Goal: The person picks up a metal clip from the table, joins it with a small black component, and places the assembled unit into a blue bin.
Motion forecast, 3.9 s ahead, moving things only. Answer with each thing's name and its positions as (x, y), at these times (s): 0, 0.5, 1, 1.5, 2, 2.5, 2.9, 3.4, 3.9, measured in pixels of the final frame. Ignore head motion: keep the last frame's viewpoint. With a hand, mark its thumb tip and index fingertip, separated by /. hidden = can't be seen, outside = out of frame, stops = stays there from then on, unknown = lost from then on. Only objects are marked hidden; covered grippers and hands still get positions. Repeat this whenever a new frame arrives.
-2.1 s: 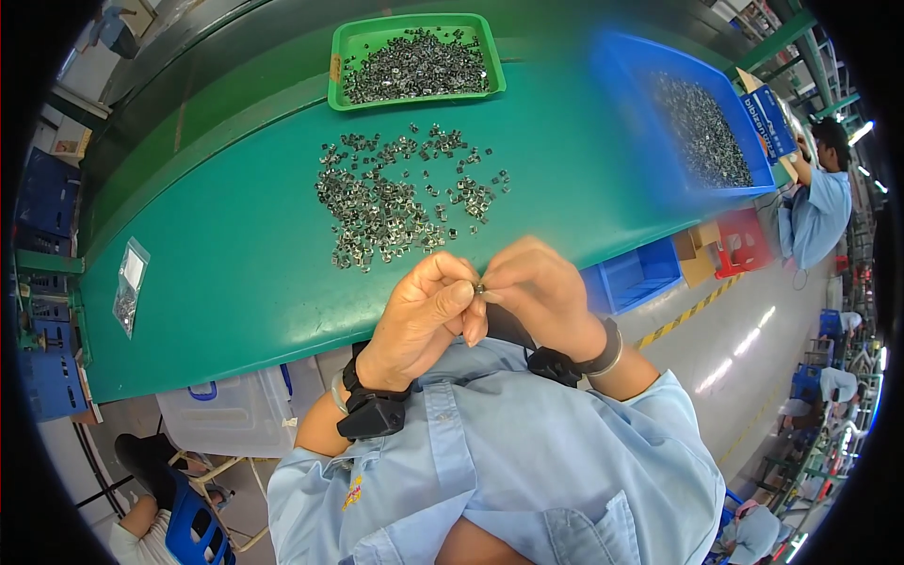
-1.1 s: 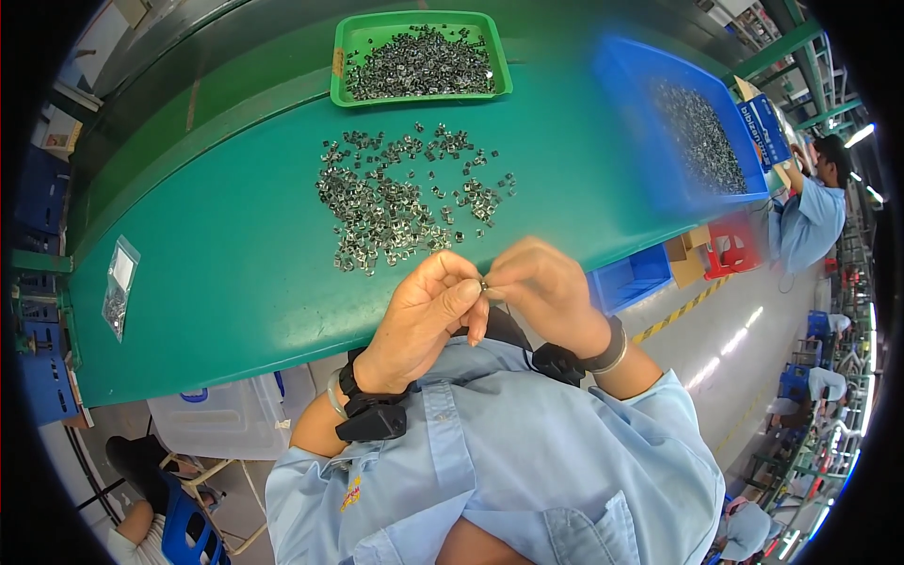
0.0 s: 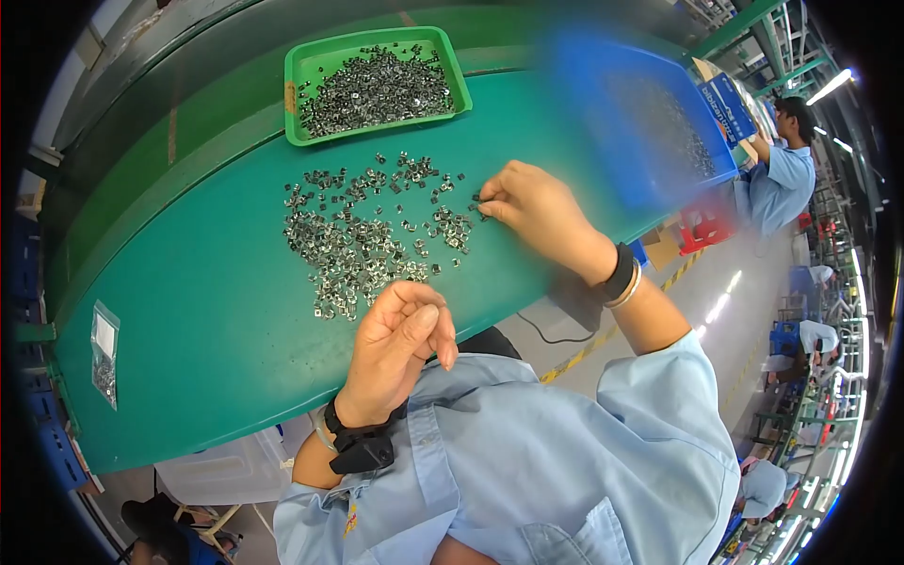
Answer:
small metal clip with black insert: (477, 199) (469, 270) (459, 291) (456, 297) (465, 308) (469, 317) (469, 309) (437, 103) hidden
left hand: (426, 309)/(439, 301) (448, 288)/(461, 283) (447, 297)/(460, 291) (447, 300)/(456, 298) (456, 308)/(459, 314) (454, 314)/(461, 318) (457, 308)/(461, 315) (433, 298)/(450, 291) (447, 314)/(465, 307)
right hand: (490, 208)/(492, 197) (480, 278)/(482, 264) (471, 298)/(477, 284) (469, 306)/(473, 293) (475, 318)/(479, 303) (476, 324)/(485, 312) (474, 316)/(483, 308) (446, 108)/(443, 104) (506, 224)/(499, 212)

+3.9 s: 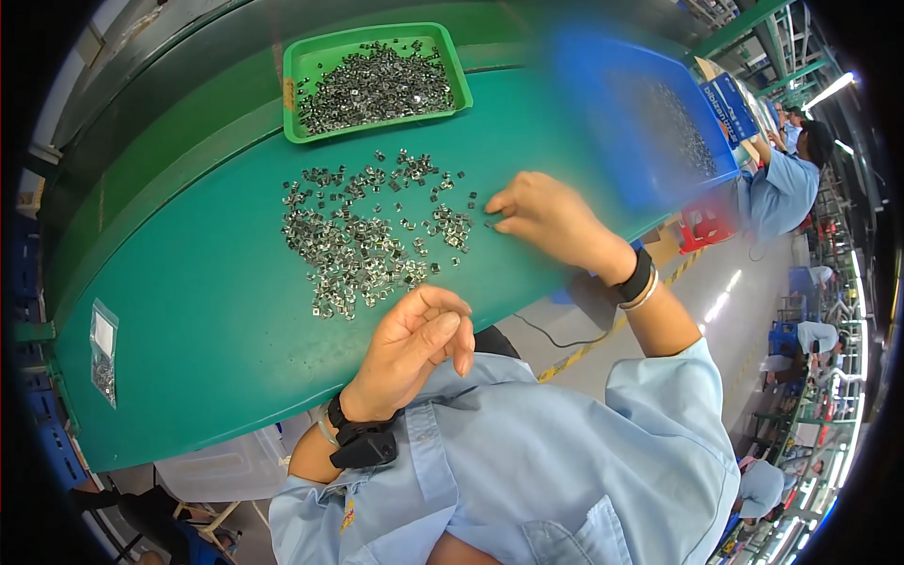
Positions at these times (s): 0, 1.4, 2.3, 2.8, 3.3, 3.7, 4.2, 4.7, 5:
small metal clip with black insert: (489, 223) (458, 295) (471, 306) (475, 316) (466, 227) (446, 95) hidden hidden hidden
small metal clip with black insert: (473, 195) (473, 195) (473, 195) (473, 195) (473, 195) (473, 195) (473, 194) (463, 271) (459, 275)
left hand: (448, 315)/(466, 307) (439, 294)/(457, 293) (450, 303)/(456, 305) (457, 314)/(463, 315) (424, 293)/(443, 288) (430, 306)/(449, 299) (436, 305)/(452, 299) (444, 270)/(461, 272) (445, 277)/(458, 278)
right hand: (508, 224)/(501, 211) (473, 300)/(476, 289) (477, 310)/(484, 302) (479, 322)/(486, 315) (472, 230)/(475, 220) (452, 99)/(448, 89) (489, 197)/(485, 185) (481, 276)/(483, 264) (478, 281)/(479, 270)

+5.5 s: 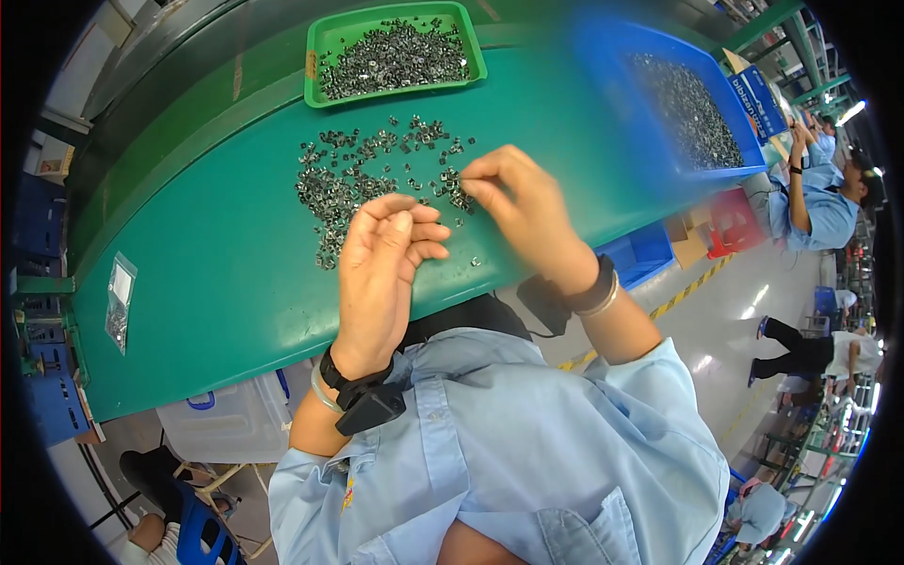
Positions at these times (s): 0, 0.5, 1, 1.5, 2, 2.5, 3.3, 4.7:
small metal clip with black insert: (476, 261) (467, 255) (454, 243) (452, 247) (455, 254) (449, 246) (444, 249) (463, 257)
left hand: (411, 215)/(423, 205) (410, 233)/(423, 224) (445, 242)/(455, 239) (440, 245)/(452, 246) (443, 250)/(453, 254) (438, 244)/(450, 251) (430, 247)/(441, 253) (446, 255)/(455, 268)
right hand: (469, 202)/(470, 189) (482, 265)/(479, 247) (467, 251)/(440, 201) (473, 256)/(468, 229) (470, 258)/(468, 228) (474, 257)/(486, 244) (526, 202)/(517, 208) (470, 266)/(471, 246)

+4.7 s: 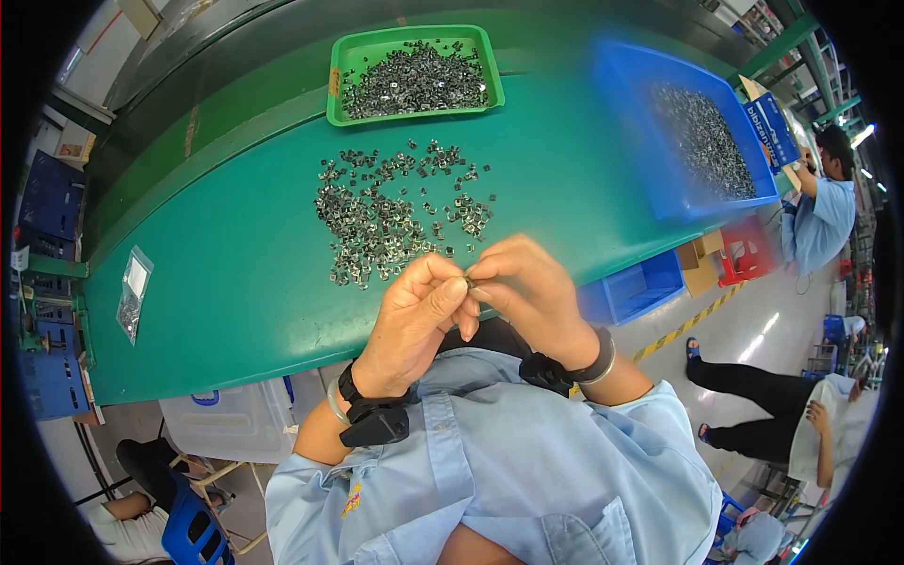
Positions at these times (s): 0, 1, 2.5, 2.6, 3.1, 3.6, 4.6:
small metal clip with black insert: (469, 281) (469, 282) (486, 157) (476, 181) (459, 278) (458, 276) (470, 286)
left hand: (453, 279)/(461, 291) (451, 277)/(459, 286) (417, 277)/(428, 271) (419, 272)/(431, 268) (445, 283)/(461, 271) (439, 276)/(461, 275) (457, 281)/(460, 290)
right hand: (476, 290)/(478, 271) (472, 294)/(478, 282) (491, 174)/(493, 165) (485, 198)/(486, 189) (471, 290)/(467, 271) (472, 280)/(475, 267) (478, 293)/(482, 279)

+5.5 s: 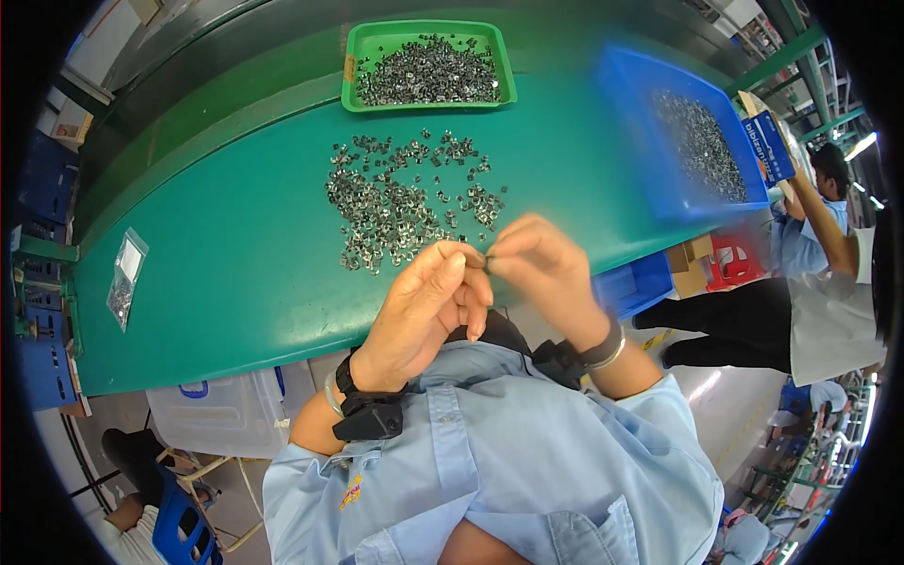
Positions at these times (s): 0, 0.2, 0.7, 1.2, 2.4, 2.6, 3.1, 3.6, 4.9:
small metal clip with black insert: (487, 260) (486, 91) hidden hidden hidden hidden hidden hidden hidden
small metal clip with black insert: (503, 189) (503, 189) (503, 189) (487, 245) (490, 267) (495, 269) (487, 260) hidden hidden
small metal clip with black insert: hidden hidden hidden (483, 166) (483, 166) (483, 166) (483, 166) (483, 166) (482, 260)
left hand: (455, 261)/(473, 265) (439, 263)/(460, 262) (443, 273)/(462, 270) (475, 251)/(484, 247) (477, 261)/(480, 274) (479, 260)/(485, 269) (470, 252)/(480, 256) (441, 260)/(458, 258) (472, 258)/(478, 257)
right hand: (492, 260)/(501, 249) (488, 109)/(488, 99) (520, 191)/(515, 178) (498, 253)/(498, 232) (498, 277)/(502, 265) (499, 278)/(508, 265) (493, 261)/(502, 249) (490, 121)/(486, 110) (491, 265)/(494, 249)

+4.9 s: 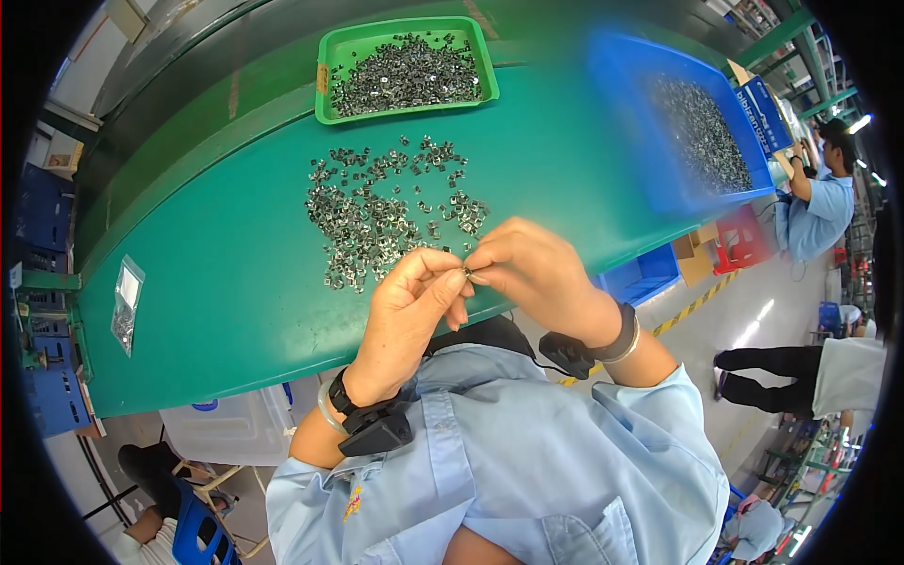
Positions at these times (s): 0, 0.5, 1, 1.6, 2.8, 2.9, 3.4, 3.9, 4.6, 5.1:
small metal clip with black insert: hidden hidden hidden hidden (480, 175) (481, 177) (481, 195) (471, 261) (456, 279) (465, 279)
left hand: (455, 273)/(462, 269) (449, 276)/(459, 276) (460, 278)/(468, 281) (449, 273)/(461, 274) (449, 265)/(462, 258) (449, 263)/(461, 256) (445, 253)/(461, 244) (448, 264)/(466, 260) (440, 274)/(452, 274) (449, 276)/(458, 278)
right hand: (477, 277)/(478, 263) (473, 287)/(476, 273) (486, 293)/(490, 282) (477, 269)/(480, 259) (494, 183)/(485, 169) (494, 183)/(486, 169) (492, 197)/(485, 191) (464, 279)/(454, 252) (475, 287)/(472, 270) (474, 288)/(477, 273)

